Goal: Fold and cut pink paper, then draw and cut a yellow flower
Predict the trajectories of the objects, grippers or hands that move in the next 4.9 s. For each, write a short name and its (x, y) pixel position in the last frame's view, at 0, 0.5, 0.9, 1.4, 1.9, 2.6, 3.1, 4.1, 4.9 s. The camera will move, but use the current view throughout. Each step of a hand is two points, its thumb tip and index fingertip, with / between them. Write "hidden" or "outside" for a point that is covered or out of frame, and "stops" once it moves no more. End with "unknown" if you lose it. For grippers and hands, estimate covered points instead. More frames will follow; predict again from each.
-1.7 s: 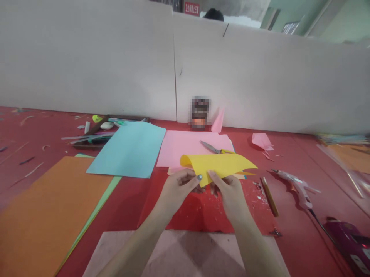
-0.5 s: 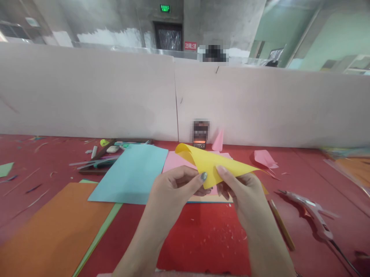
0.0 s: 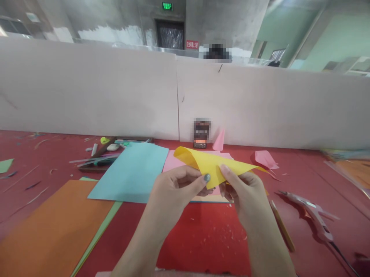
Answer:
yellow paper sheet: (215, 165) (215, 163) (215, 164) (215, 163) (220, 160) (218, 162) (215, 153) (210, 127) (209, 151)
left hand: (210, 177)/(208, 183) (210, 177)/(208, 183) (210, 176)/(209, 180) (210, 177)/(210, 181) (210, 178)/(212, 184) (209, 176)/(208, 182) (208, 169)/(208, 176) (183, 156)/(183, 146) (190, 179)/(189, 182)
right hand: (220, 169)/(222, 184) (220, 168)/(219, 181) (220, 170)/(220, 182) (220, 170)/(220, 182) (222, 162)/(210, 153) (217, 164)/(210, 156) (219, 163)/(214, 181) (213, 169)/(202, 167) (219, 179)/(209, 177)

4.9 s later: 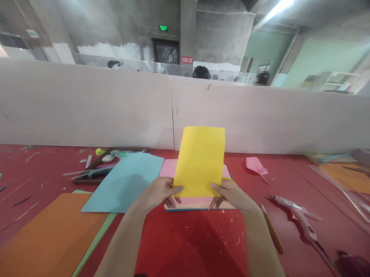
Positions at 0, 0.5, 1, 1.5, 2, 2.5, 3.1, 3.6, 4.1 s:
yellow paper sheet: (201, 160) (197, 167) (199, 166) (200, 166) (197, 173) (193, 176) (190, 181) (190, 180) (188, 186)
left hand: (184, 187)/(184, 190) (191, 188)/(193, 182) (182, 182)/(177, 187) (187, 179)/(188, 176) (183, 182)/(184, 180) (176, 175)/(173, 176) (185, 182)/(183, 175) (169, 170)/(165, 170) (174, 174)/(174, 170)
right hand: (210, 185)/(202, 184) (211, 188)/(201, 188) (212, 187)/(203, 187) (211, 188)/(202, 188) (211, 192)/(203, 192) (210, 195)/(203, 202) (208, 198)/(204, 206) (207, 198)/(206, 207) (207, 201)/(206, 211)

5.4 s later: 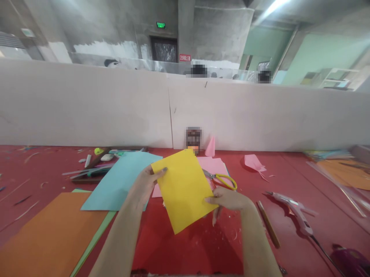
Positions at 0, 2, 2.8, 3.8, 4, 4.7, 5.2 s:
yellow paper sheet: (184, 189) (192, 186) (185, 205) (194, 209) stops
left hand: (167, 169)/(166, 165) (181, 180)/(184, 176) (173, 170)/(169, 167) (179, 183)/(182, 189) stops
right hand: (206, 202)/(206, 211) (218, 167)/(220, 153) (211, 166)/(205, 169) (204, 178)/(199, 183) stops

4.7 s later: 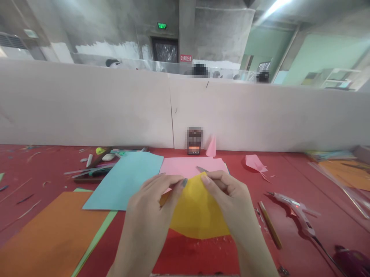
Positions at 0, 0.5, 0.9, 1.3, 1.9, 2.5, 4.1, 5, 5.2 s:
yellow paper sheet: (197, 208) (197, 209) (196, 209) (196, 210) (218, 219) (219, 221) (211, 229) (216, 193) (217, 193)
left hand: (180, 183)/(183, 188) (181, 182)/(184, 189) (180, 182)/(183, 190) (181, 183)/(183, 189) (190, 201)/(181, 216) (184, 188)/(179, 201) (191, 215)/(185, 225) (200, 174)/(200, 183) (194, 171)/(194, 184)
right hand: (204, 178)/(201, 184) (205, 177)/(200, 184) (204, 177)/(199, 184) (205, 177)/(199, 184) (227, 172)/(222, 178) (227, 172)/(221, 176) (218, 182)/(208, 185) (258, 165)/(255, 165) (260, 164)/(257, 162)

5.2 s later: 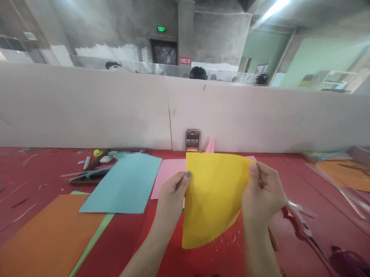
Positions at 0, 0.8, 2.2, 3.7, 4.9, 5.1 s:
yellow paper sheet: (213, 195) (208, 192) (215, 186) (219, 185) (211, 199) (211, 202)
left hand: (191, 174)/(191, 186) (195, 177)/(193, 185) (195, 185)/(193, 193) (196, 184)/(193, 194) (195, 177)/(196, 186) (193, 176)/(197, 182)
right hand: (255, 165)/(252, 164) (239, 163)/(236, 163) (250, 165)/(245, 166) (254, 166)/(249, 166) (236, 162)/(233, 164) (234, 163)/(231, 165)

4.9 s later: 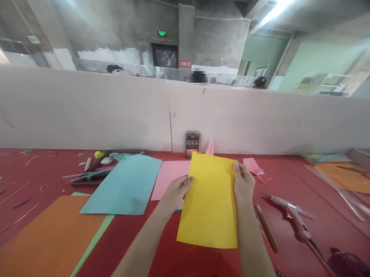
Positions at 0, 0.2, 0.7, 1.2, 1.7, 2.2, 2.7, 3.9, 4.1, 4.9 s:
yellow paper sheet: (210, 200) (211, 203) (208, 212) (204, 219) (207, 201) (204, 199) (200, 186) (202, 164) (203, 164) (207, 161)
left hand: (195, 178)/(196, 187) (193, 177)/(197, 183) (189, 174)/(192, 177) (181, 170)/(183, 179) (195, 185)/(196, 189) (191, 179)/(186, 189) (185, 174)/(182, 182) (180, 171)/(175, 183) (180, 172)/(174, 185) (181, 171)/(172, 186)
right hand: (235, 164)/(232, 166) (233, 164)/(230, 167) (227, 166)/(224, 168) (220, 167)/(217, 169) (231, 164)/(229, 166) (231, 164)/(229, 166) (217, 170)/(215, 177) (212, 176)/(210, 187) (213, 175)/(212, 187) (215, 172)/(210, 179)

